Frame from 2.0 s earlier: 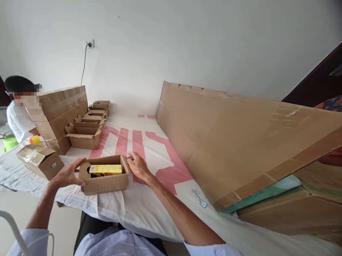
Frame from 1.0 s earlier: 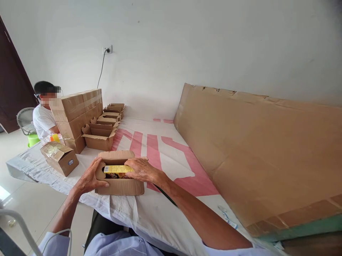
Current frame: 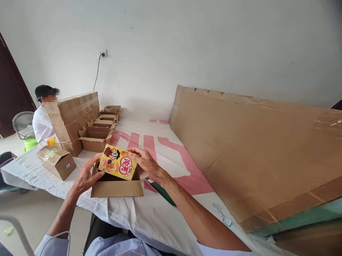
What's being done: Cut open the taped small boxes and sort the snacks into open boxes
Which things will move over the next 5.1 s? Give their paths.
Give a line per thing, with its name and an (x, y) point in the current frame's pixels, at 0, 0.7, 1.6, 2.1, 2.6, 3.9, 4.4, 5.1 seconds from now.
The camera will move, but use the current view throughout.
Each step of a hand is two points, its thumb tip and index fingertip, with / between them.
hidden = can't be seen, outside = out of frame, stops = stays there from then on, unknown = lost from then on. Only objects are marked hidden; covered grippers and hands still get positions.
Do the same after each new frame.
yellow snack carton: (118, 162) (118, 159) (119, 168) (116, 154) (114, 150) (111, 146) (113, 139) (114, 140)
left hand: (103, 172)/(101, 158) (94, 170)/(96, 168) (102, 156)/(99, 147) (102, 156)/(103, 154) (107, 160)/(107, 154) (108, 158)/(108, 155) (109, 151)/(109, 146) (110, 153)/(110, 148)
right hand: (127, 155)/(126, 152) (129, 150)/(127, 150) (125, 149)/(125, 151) (125, 150)/(125, 147) (120, 152)/(119, 143) (119, 153)/(119, 144) (124, 145)/(121, 136) (124, 147)/(121, 138)

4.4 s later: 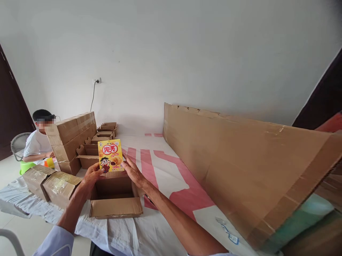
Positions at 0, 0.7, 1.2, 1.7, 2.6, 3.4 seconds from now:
open small cardboard box: (115, 195) (115, 195) (115, 195) (115, 195) (116, 190) (124, 204)
yellow snack carton: (111, 156) (111, 158) (111, 158) (108, 159) (141, 152) (133, 162)
left hand: (107, 169)/(107, 164) (108, 170)/(108, 165) (107, 172)/(108, 166) (104, 173)/(106, 167) (93, 197)/(101, 191) (105, 201)/(113, 195)
right hand: (120, 162)/(118, 153) (121, 163)/(118, 155) (121, 164)/(118, 155) (117, 165)/(116, 156) (148, 163)/(149, 161) (140, 169)/(140, 164)

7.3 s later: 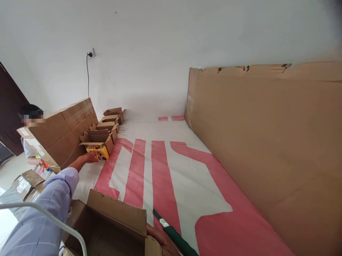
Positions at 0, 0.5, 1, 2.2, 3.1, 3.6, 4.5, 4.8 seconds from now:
open small cardboard box: hidden (110, 251) (108, 215) (89, 157) (89, 160) stops
green-handled knife: (175, 237) (175, 237) (175, 237) (175, 237) (171, 243) (173, 254) outside outside
taped small cardboard box: (36, 193) (36, 193) (36, 193) (36, 193) (36, 193) outside outside outside

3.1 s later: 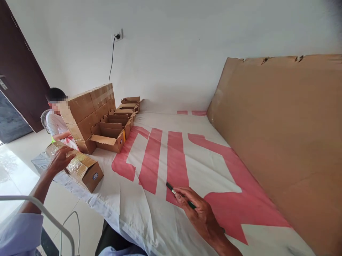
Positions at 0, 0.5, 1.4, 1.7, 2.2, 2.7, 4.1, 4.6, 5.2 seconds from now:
green-handled knife: (184, 199) (184, 207) (193, 228) (193, 228) (193, 228) hidden (126, 200) (113, 197) (136, 183)
taped small cardboard box: (84, 171) (86, 170) (126, 184) (129, 185) (130, 184) (130, 186) (132, 190) (131, 191) (133, 187)
left hand: (74, 154)/(75, 151) (78, 163)/(75, 161) (101, 180)/(103, 179) (103, 179)/(107, 175) (102, 184)/(111, 173) (107, 183)/(113, 177) (104, 197)/(113, 181) (105, 198)/(114, 181) (106, 187)/(115, 177)
right hand: (175, 193)/(171, 191) (183, 210)/(180, 204) (146, 189)/(143, 175) (149, 193)/(146, 178) (150, 193)/(148, 178) unknown

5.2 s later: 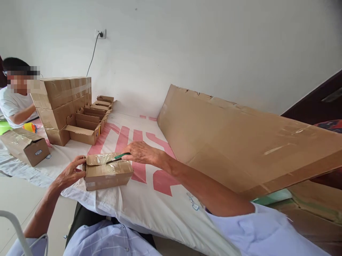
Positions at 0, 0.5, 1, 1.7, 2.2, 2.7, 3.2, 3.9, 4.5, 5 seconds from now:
green-handled knife: (122, 156) (157, 150) (148, 172) (161, 187) stops
left hand: (85, 173)/(94, 163) (87, 173)/(94, 161) (91, 173)/(94, 157) (90, 178)/(91, 152) (84, 182)/(87, 155) (90, 169)/(89, 157) (88, 168)/(85, 170) (87, 175)/(82, 162) (92, 183)/(86, 161) (91, 182)/(82, 155)
right hand: (120, 157)/(123, 163) (154, 154)/(151, 156) (144, 168)/(142, 165) (123, 177)/(124, 159) (116, 171)/(120, 155) (129, 156)/(125, 148) (125, 161)/(121, 163) (117, 161)/(115, 163) (114, 162)/(112, 164) (113, 159)/(112, 162)

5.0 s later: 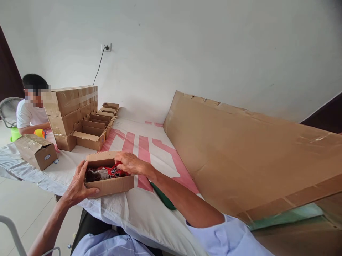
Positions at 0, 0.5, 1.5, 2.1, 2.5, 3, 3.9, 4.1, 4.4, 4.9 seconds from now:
taped small cardboard box: (108, 176) (111, 180) (113, 183) (113, 183) (113, 183) (113, 183) (131, 181) (136, 181) (141, 183) (136, 185)
red snack pouch: (107, 172) (120, 158) (109, 156) (108, 156) (109, 156) (108, 155) (154, 135) (162, 131) (168, 123) (173, 132)
left hand: (97, 187)/(89, 159) (96, 169)/(90, 149) (98, 151)/(101, 154) (98, 151)/(99, 157) (98, 151)/(98, 157) (97, 150)/(98, 155) (116, 204)/(118, 196) (116, 196)/(118, 196) (119, 193)/(119, 192) (101, 146)/(99, 145)
right hand: (120, 165)/(118, 168) (117, 142)/(118, 145) (114, 159)/(109, 158) (114, 159)/(109, 159) (114, 159)/(109, 158) (114, 160)/(108, 158) (149, 150)/(144, 150) (155, 146)/(149, 146) (162, 137)/(157, 140) (168, 144)/(162, 147)

